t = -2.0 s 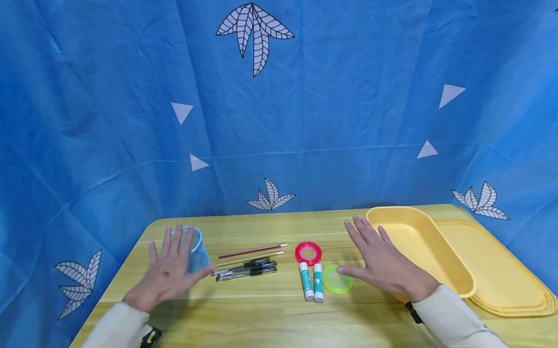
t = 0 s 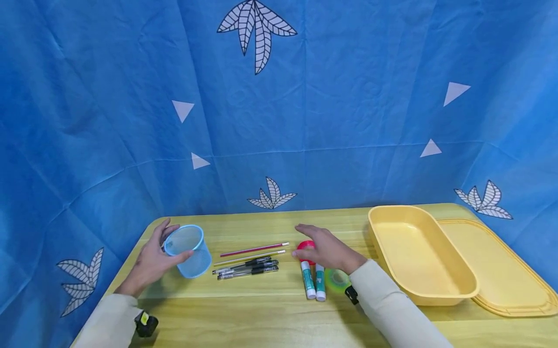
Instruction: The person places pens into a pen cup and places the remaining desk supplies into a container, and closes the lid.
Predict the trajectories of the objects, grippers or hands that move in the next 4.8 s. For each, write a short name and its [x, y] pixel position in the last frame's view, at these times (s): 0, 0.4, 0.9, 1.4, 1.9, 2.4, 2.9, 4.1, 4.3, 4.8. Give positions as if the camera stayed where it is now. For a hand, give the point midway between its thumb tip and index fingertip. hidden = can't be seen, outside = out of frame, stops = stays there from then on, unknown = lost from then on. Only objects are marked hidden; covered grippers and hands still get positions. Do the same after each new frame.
black gel pen: [248, 268] [248, 268] [248, 268] [248, 268] [248, 268] [249, 266] [247, 258] [225, 222] [220, 223] [212, 226]
right hand: [295, 240] [287, 241] [283, 250] [278, 254] [275, 262] [276, 255] [270, 240] [249, 205] [244, 205] [231, 208]

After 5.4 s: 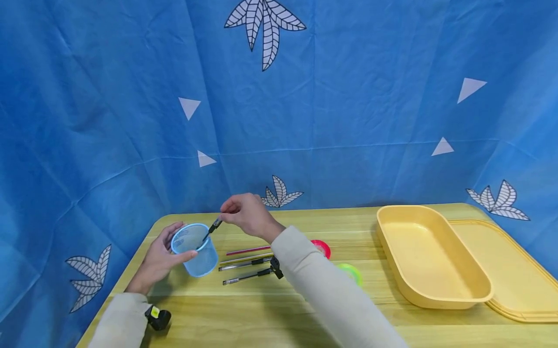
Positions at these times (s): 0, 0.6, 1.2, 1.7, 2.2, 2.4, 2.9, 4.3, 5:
right hand: [223, 216] [217, 224] [220, 226] [249, 227] [271, 242] [277, 249] [282, 263] [282, 267] [273, 248]

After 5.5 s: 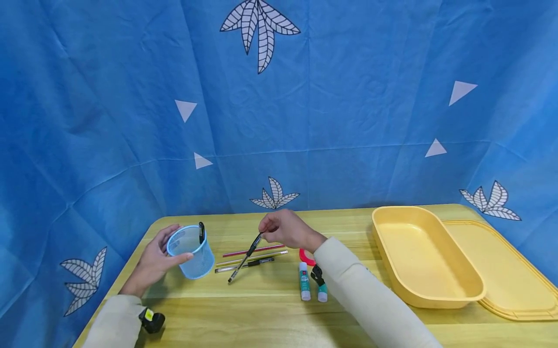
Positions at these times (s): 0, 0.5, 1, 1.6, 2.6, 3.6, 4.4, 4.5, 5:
black gel pen: [246, 257] [239, 243] [232, 232] [219, 227] [210, 228] [200, 243] stops
right hand: [264, 235] [259, 223] [252, 212] [240, 207] [228, 210] [212, 223] [205, 229] [205, 229] [213, 226]

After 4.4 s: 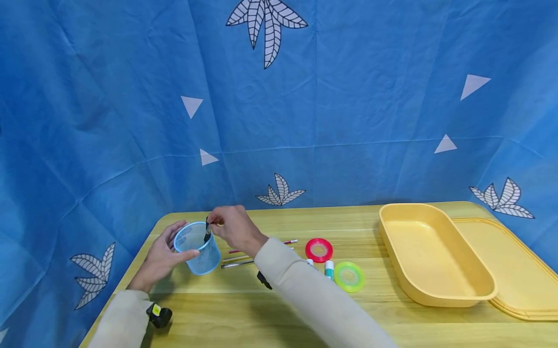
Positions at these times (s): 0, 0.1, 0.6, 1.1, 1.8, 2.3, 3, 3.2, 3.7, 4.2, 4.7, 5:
right hand: [212, 225] [212, 225] [220, 222] [243, 220] [262, 225] [270, 234] [275, 247] [276, 249] [276, 256] [277, 257] [277, 257] [276, 251]

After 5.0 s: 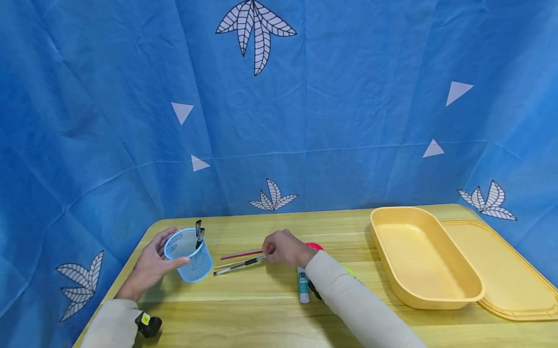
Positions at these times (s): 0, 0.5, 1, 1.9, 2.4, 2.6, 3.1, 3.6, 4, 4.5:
black gel pen: [242, 265] [241, 256] [238, 249] [226, 230] [218, 227] [213, 229] [201, 238] [198, 245] stops
right hand: [268, 256] [262, 242] [260, 233] [249, 214] [239, 210] [232, 211] [215, 218] [207, 224] [204, 228] [213, 228]

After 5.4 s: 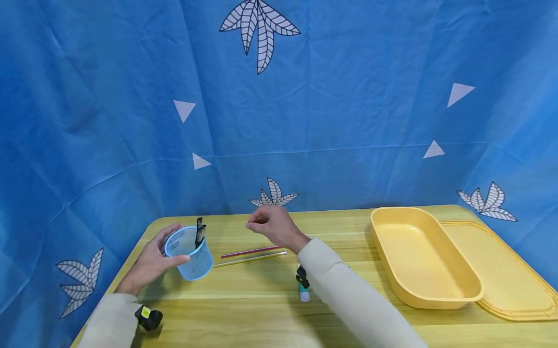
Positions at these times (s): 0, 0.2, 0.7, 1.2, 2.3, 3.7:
yellow pencil: [250, 259] [250, 259] [250, 259] [250, 259] [250, 259] [250, 246]
right hand: [250, 226] [257, 226] [268, 232] [276, 244] [282, 253] [277, 228]

